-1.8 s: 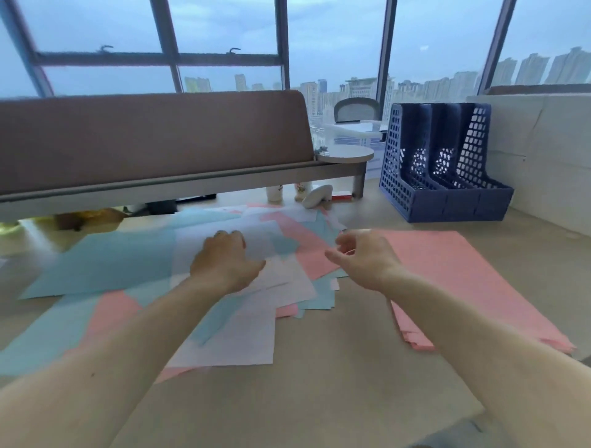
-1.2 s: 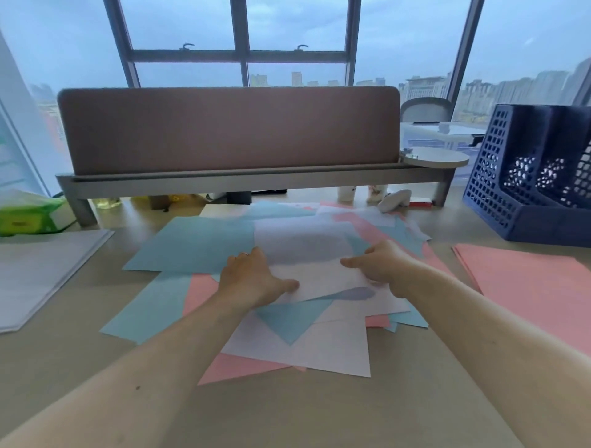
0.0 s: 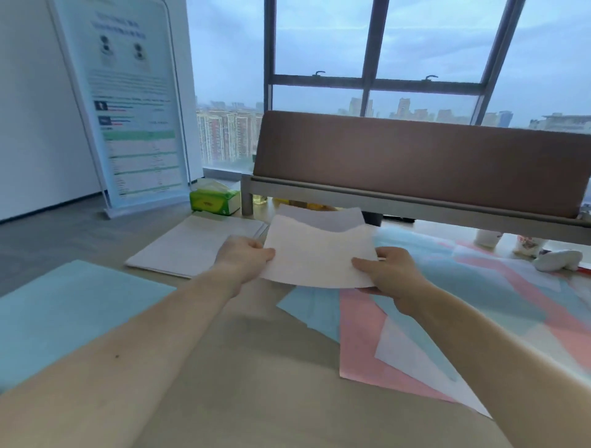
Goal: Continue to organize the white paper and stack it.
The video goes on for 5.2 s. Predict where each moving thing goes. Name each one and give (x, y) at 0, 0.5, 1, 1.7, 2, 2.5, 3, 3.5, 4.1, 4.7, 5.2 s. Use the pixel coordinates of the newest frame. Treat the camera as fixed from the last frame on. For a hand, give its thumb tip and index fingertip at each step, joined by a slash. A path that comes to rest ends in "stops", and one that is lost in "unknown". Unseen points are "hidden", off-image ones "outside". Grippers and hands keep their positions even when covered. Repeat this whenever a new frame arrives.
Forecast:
white paper sheet: (319, 249) (203, 245) (207, 247) stops
bunch of blue paper sheets: (416, 254) (416, 254) (416, 254) (416, 254) (342, 257) (365, 256) (417, 294) (409, 308) (413, 303) (401, 293) (401, 295)
left hand: (273, 249)/(270, 256) (160, 243)/(155, 248) (170, 239)/(152, 235) (386, 285)/(383, 268) (413, 305)/(392, 271) (406, 280)/(424, 278) (381, 302)/(423, 305) (411, 301)/(372, 285) (424, 290)/(397, 266) (381, 287)/(382, 298) (377, 287)/(386, 283)
right hand: (352, 261)/(357, 260) (229, 252)/(233, 259) (235, 252)/(240, 258) (422, 298)/(434, 282) (426, 307)/(440, 290) (457, 283)/(466, 272) (508, 315)/(516, 330) (509, 342)/(511, 339) (511, 339)/(513, 335) (495, 308)/(491, 319) (502, 332)/(481, 322)

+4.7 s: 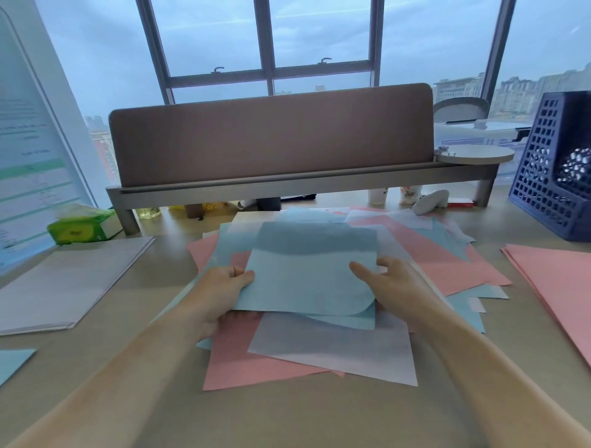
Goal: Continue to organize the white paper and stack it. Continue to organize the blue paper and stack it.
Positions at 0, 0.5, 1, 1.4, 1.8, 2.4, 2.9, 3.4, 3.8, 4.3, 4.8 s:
bunch of blue paper sheets: (312, 270) (312, 271) (312, 278) (211, 276) outside outside outside (9, 356) stops
bunch of white paper sheets: (346, 346) (346, 346) (346, 346) (346, 346) (346, 346) (346, 346) (346, 346) (346, 346) (346, 346) (334, 298) (340, 296)
left hand: (254, 273)/(258, 284) (253, 274)/(264, 268) (259, 267)/(257, 289) (145, 289)/(137, 300) outside outside outside outside (222, 292)/(205, 274) (315, 289)/(291, 268) (312, 277)/(305, 269)
right hand: (353, 263)/(355, 274) (372, 282)/(353, 279) (354, 271)/(352, 283) (277, 272)/(274, 252) outside outside outside (22, 310)/(60, 277) (278, 277)/(294, 258) (353, 277)/(376, 258) (349, 283)/(373, 266)

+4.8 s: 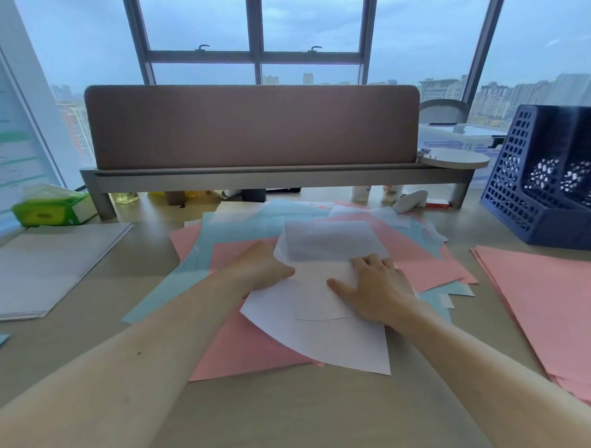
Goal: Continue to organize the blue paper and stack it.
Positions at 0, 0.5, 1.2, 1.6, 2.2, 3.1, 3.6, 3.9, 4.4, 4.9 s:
bunch of white paper sheets: (323, 291) (319, 259) (312, 240) (299, 193) (178, 221) (58, 272) (65, 267) (41, 266) stops
bunch of pink paper sheets: (238, 346) (238, 346) (238, 346) (238, 346) (238, 346) (238, 346) (238, 346) (238, 346) (238, 346) (323, 306)
left hand: (295, 271)/(289, 263) (267, 238)/(273, 248) (266, 218)/(272, 217) (243, 219)/(237, 203) (114, 239)/(119, 233) outside outside (135, 259)/(138, 253) (286, 308)/(275, 285) (322, 334)/(304, 275)
right hand: (331, 277)/(354, 262) (361, 242)/(383, 232) (361, 250)/(362, 234) (345, 234)/(349, 211) (219, 228)/(221, 235) (68, 271)/(78, 275) (40, 274)/(66, 271) (143, 259)/(173, 240) (310, 310)/(321, 286) (344, 297)/(367, 262)

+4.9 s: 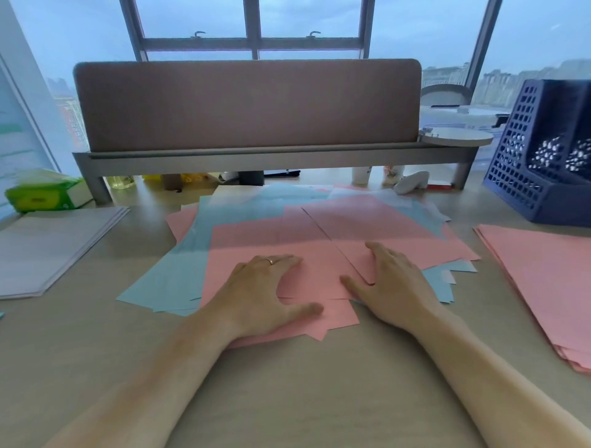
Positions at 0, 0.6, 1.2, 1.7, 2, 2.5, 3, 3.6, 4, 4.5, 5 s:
bunch of pink paper sheets: (319, 263) (310, 262) (309, 264) (298, 251) (285, 273) (262, 281) (268, 288) (273, 264) (286, 277) outside outside
left hand: (321, 307)/(302, 252) (314, 297)/(300, 264) (281, 273)/(295, 273) (267, 299)/(266, 267) (251, 305)/(266, 283) (227, 344)/(231, 286) (236, 277)/(215, 281) (236, 257)/(243, 245) (249, 258)/(250, 250) (487, 252)/(490, 244) (553, 284)/(513, 270)
right hand: (344, 273)/(367, 239) (350, 267)/(345, 255) (352, 290)/(352, 265) (275, 286)/(263, 263) (325, 320)/(321, 282) (281, 322)/(266, 314) (321, 281)/(330, 255) (316, 270)/(337, 238) (341, 262)/(330, 259) outside outside

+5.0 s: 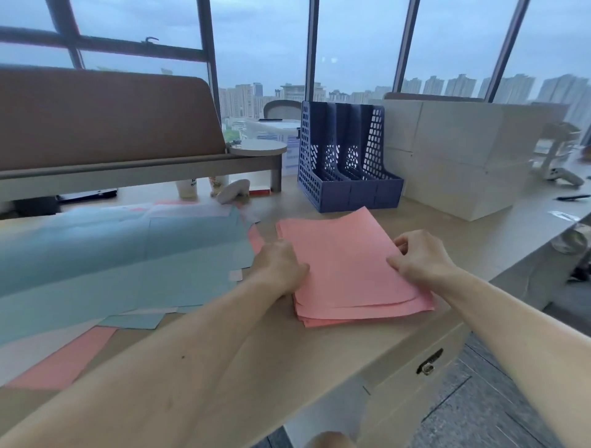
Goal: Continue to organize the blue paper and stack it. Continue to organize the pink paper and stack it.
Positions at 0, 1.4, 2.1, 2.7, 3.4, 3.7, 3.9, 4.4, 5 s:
bunch of pink paper sheets: (349, 263) (302, 264) stops
bunch of blue paper sheets: (120, 263) (40, 283) outside outside (152, 250) (168, 258) (173, 259) (95, 242) outside
left hand: (305, 262)/(286, 257) (3, 322)/outside outside outside (84, 269)/(83, 266) (110, 271)/(95, 273) (117, 277)/(118, 273) (18, 273)/(33, 268) outside
right hand: (391, 259)/(391, 258) (78, 285)/(120, 272) (32, 285)/(70, 282) (37, 301)/(81, 280) (200, 255)/(210, 247) (213, 270)/(227, 259) (214, 271)/(222, 264) (175, 248)/(201, 244) outside

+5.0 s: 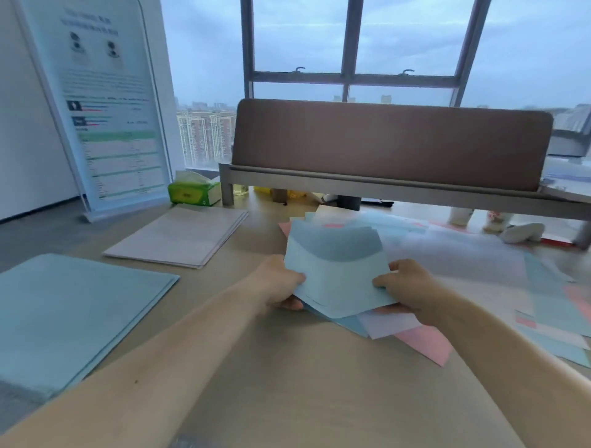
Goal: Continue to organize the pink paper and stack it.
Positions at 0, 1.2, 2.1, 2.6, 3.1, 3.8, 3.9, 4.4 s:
bunch of blue paper sheets: (339, 268) outside (208, 276) stops
bunch of white paper sheets: (462, 268) (462, 268) (462, 268) (462, 268) (455, 274) (452, 270) (450, 268) (418, 264)
left hand: (303, 278)/(309, 276) (34, 344)/(23, 349) (261, 276)/(242, 253) (398, 305)/(365, 271) (401, 303)/(375, 271) (405, 328)/(396, 275) (399, 325)/(394, 279) (334, 261)/(326, 272)
right hand: (378, 286)/(372, 282) (127, 274)/(137, 259) (288, 258)/(295, 244) (422, 289)/(436, 271) (428, 289)/(436, 272) (438, 287)/(428, 293) (435, 284)/(418, 284) (417, 294)/(394, 279)

